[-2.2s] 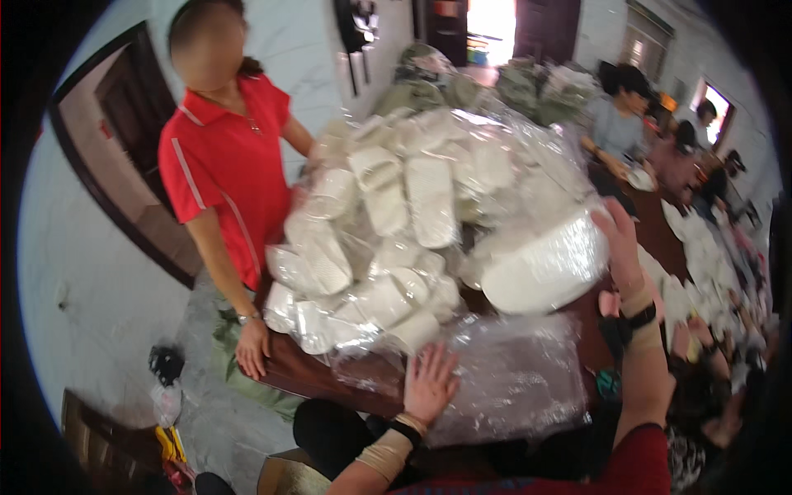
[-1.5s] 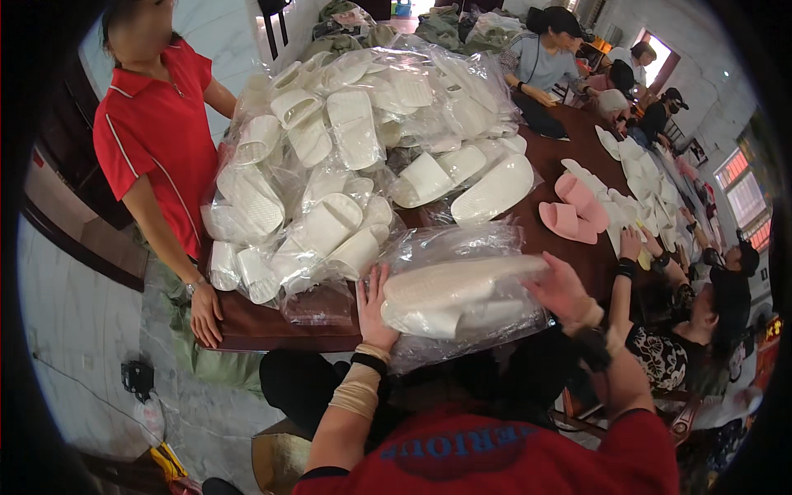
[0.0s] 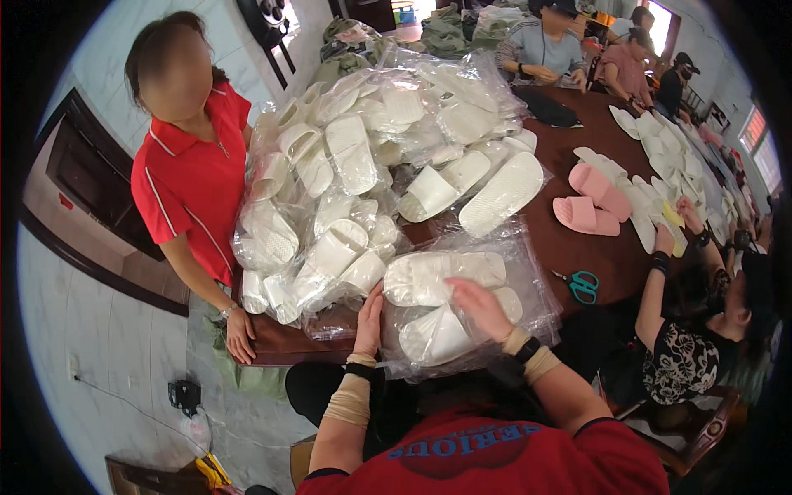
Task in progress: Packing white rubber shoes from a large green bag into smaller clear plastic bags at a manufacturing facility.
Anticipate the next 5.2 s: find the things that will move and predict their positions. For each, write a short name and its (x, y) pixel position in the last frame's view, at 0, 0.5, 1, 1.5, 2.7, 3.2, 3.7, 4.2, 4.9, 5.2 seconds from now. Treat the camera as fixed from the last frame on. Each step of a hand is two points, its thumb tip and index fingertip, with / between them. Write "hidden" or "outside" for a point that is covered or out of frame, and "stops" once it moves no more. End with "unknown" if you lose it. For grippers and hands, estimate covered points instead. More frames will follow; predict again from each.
pair of white rubber slippers: (448, 306) (458, 308) (458, 306) (463, 306) (464, 309) (602, 203) (520, 281) (592, 179) stops
pair of white rubber slippers: (500, 189) (500, 189) (500, 189) (500, 189) (500, 189) (500, 189) (500, 189) (500, 189) (524, 174) (467, 290)
clear plastic bag: (450, 307) (458, 309) (459, 306) (464, 304) (458, 306) (472, 294) (470, 296) (470, 296) (470, 296) hidden
clear plastic bag: (500, 189) (500, 189) (500, 189) (500, 189) (500, 189) (500, 189) (500, 189) (500, 189) (524, 180) (462, 294)
left hand: (387, 303)/(382, 284) (402, 306)/(386, 285) (400, 304)/(386, 284) (398, 306)/(387, 287) (417, 311)/(407, 285) (418, 312)/(401, 285) (418, 313)/(401, 287) (412, 319)/(395, 292) (419, 312)/(404, 287) (419, 313)/(408, 290)
right hand: (462, 295)/(453, 290) (523, 279)/(523, 276) (533, 276)/(530, 279) (510, 303)/(514, 291) (503, 293)/(508, 286) (634, 228)/(639, 226) (565, 259)/(568, 258) (565, 180)/(567, 174) (534, 177)/(530, 174) (458, 340)/(445, 333)

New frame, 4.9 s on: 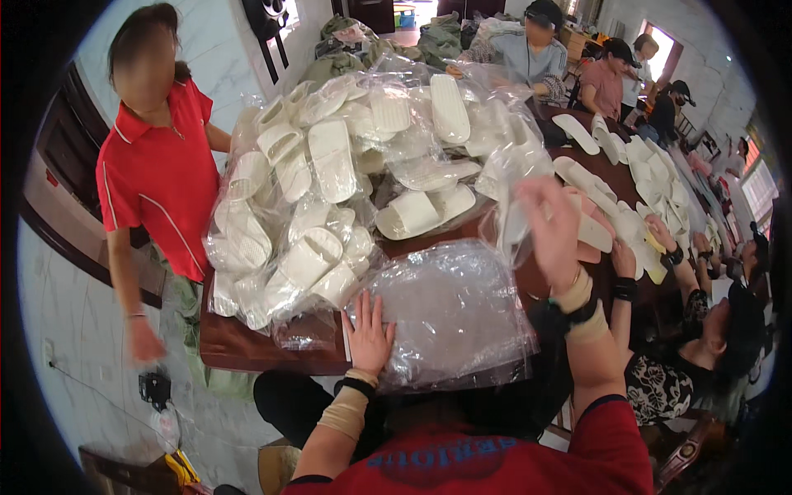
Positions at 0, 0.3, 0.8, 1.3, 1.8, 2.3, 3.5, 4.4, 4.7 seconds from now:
pair of white rubber slippers: (510, 198) (442, 307) (442, 309) (438, 309) (443, 317) (446, 310) (453, 313) (527, 214) (464, 279)
clear plastic bag: (510, 204) (437, 311) (435, 313) (433, 312) (434, 320) (436, 317) (429, 331) (424, 328) (427, 334)
left hand: (392, 325)/(379, 299) (392, 326)/(382, 302) (393, 323)/(382, 298) (393, 326)/(383, 299) (386, 326)/(382, 303) (370, 330)/(361, 307) (386, 329)/(374, 304) stops
right hand: (520, 202)/(516, 198) (430, 358)/(418, 350) (508, 305)/(513, 293) (479, 280)/(483, 275) (485, 288)/(491, 289) (493, 280)/(501, 283) (498, 284)/(508, 287) (618, 213)/(613, 204) (566, 246)/(568, 228)

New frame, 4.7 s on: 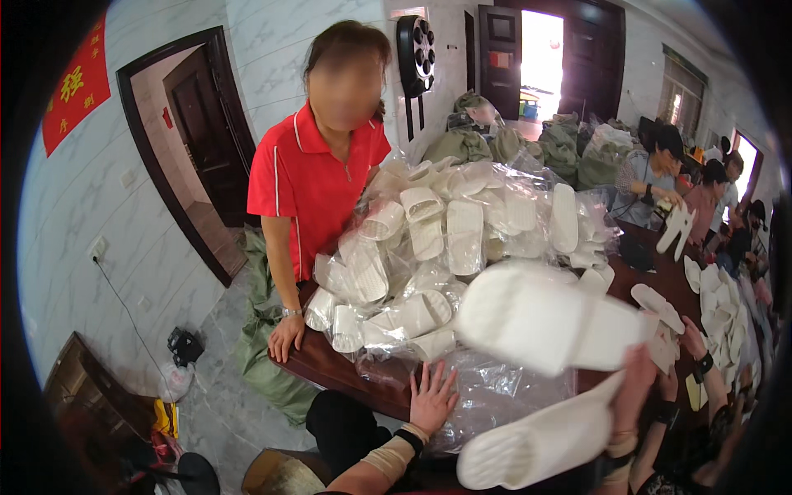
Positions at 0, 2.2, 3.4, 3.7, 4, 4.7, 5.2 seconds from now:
pair of white rubber slippers: (551, 365) (637, 366) stops
pair of white rubber slippers: (413, 327) (413, 327) (515, 304) (513, 387) (495, 392) (495, 390) (516, 392)
clear plastic bag: (410, 334) (410, 334) (512, 307) (502, 382) (486, 393) (483, 389) (498, 391)
left hand: (458, 395)/(456, 370) (464, 393)/(459, 368) (462, 395)/(459, 372) (454, 393)/(452, 369) (455, 399)/(454, 370) (454, 396)/(452, 366) (446, 380)/(431, 353)
right hand: (634, 357)/(639, 343) (549, 286)/(541, 267) (551, 280)/(552, 271) (492, 364)/(484, 360) (542, 330)/(542, 324) (527, 399)/(535, 395) (552, 402)/(554, 391)

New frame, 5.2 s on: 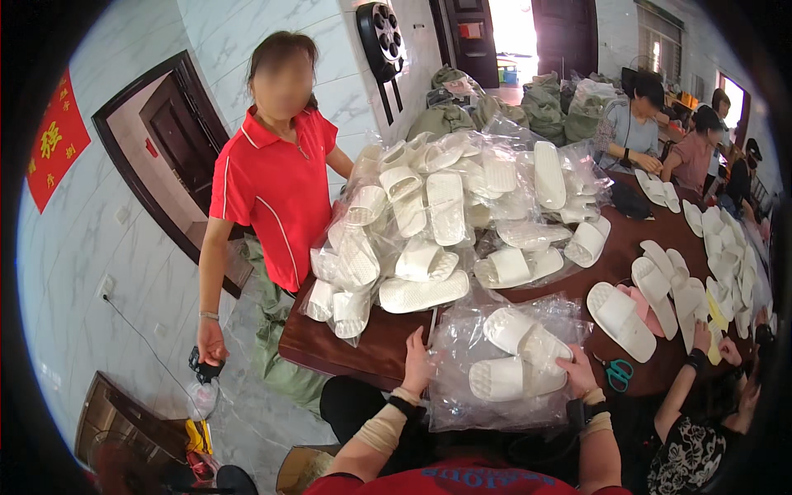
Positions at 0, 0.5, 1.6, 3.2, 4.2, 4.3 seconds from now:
pair of white rubber slippers: (520, 355) (520, 345) (525, 356) (562, 346) (642, 268) (642, 268)
left hand: (448, 352)/(429, 327) (449, 331)/(451, 322) (457, 357)/(461, 331) (473, 355)/(463, 327) (464, 353)/(458, 327) (459, 352)/(454, 327)
right hand: (558, 361)/(559, 350) (559, 357)/(561, 343) (557, 349)/(557, 336) (600, 344)/(605, 330) (503, 367)/(501, 343) (502, 367)/(500, 343)

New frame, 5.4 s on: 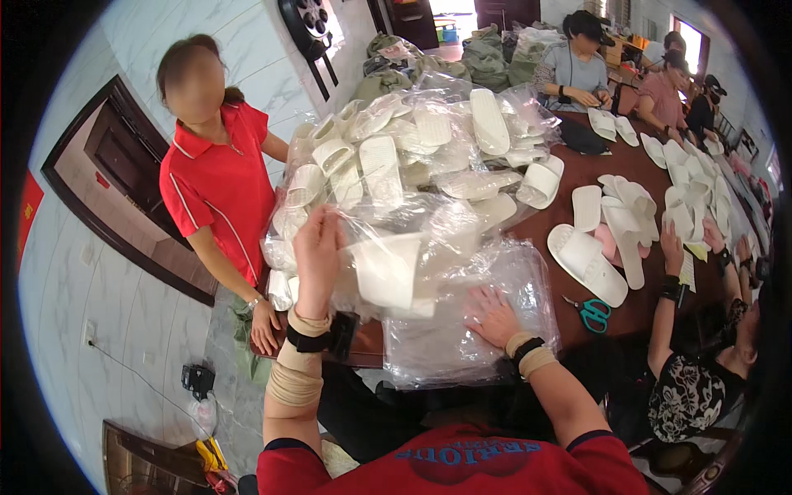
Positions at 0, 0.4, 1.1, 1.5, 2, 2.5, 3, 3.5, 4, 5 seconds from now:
pair of white rubber slippers: (398, 262) (476, 311) (476, 311) (476, 311) (474, 312) (500, 291) (553, 233) (514, 289) (516, 313) (490, 304)
clear plastic bag: (398, 254) (467, 308) (466, 309) (464, 310) (462, 312) (470, 299) (526, 233) (470, 300) (474, 316) (463, 308)
left hand: (337, 215)/(344, 218) (392, 288)/(376, 267) (411, 323)/(387, 302) (393, 325)/(388, 306) (398, 327)/(393, 307) (399, 326)/(394, 307) (405, 326)/(401, 312) (403, 331)/(401, 309) (390, 312)/(392, 290) (402, 314)/(378, 297)
right hand: (470, 324)/(466, 303) (491, 301)/(490, 284) (533, 288)/(531, 284) (530, 303)/(531, 300) (510, 301)/(520, 291) (534, 299)/(539, 271) (600, 259)/(618, 229) (562, 300)/(574, 266) (552, 319)/(561, 291) (523, 311)/(535, 288)

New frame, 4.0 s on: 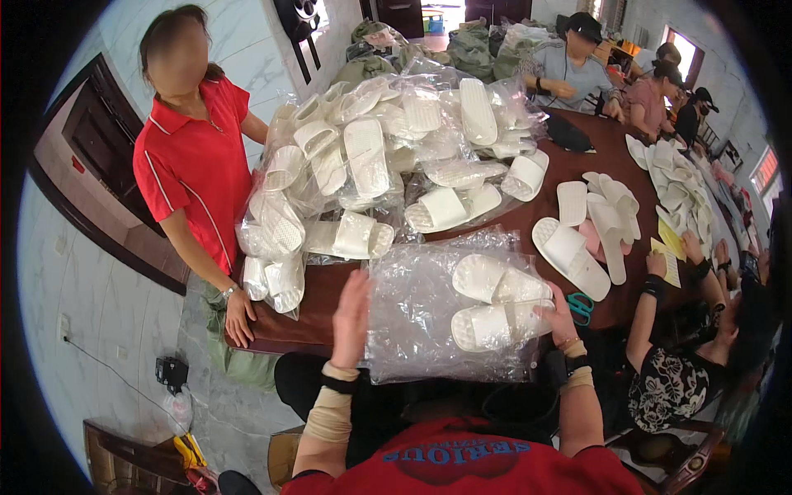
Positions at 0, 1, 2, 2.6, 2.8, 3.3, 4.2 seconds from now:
pair of white rubber slippers: (501, 303) (475, 295) (592, 185) (559, 158) stops
pair of white rubber slippers: (453, 207) (453, 207) (453, 207) (453, 207) (448, 207) (472, 203) (442, 279)
clear plastic bag: (455, 307) (445, 298) (441, 291) (441, 291) (441, 291) (441, 291) hidden
clear plastic bag: (453, 203) (453, 203) (453, 203) (453, 203) (452, 202) (469, 200) (437, 279)
left hand: (371, 302)/(373, 279) (381, 305)/(356, 287) (402, 312)/(390, 284) (392, 319)/(381, 293) (394, 320)/(382, 294) (393, 314)/(381, 290) (385, 316)/(381, 291)
right hand: (534, 310)/(543, 283) (504, 302)/(516, 280) (617, 209)/(627, 195) (507, 197)/(505, 194) (449, 208)/(453, 208) (496, 192)/(499, 194) (484, 261)/(478, 262)

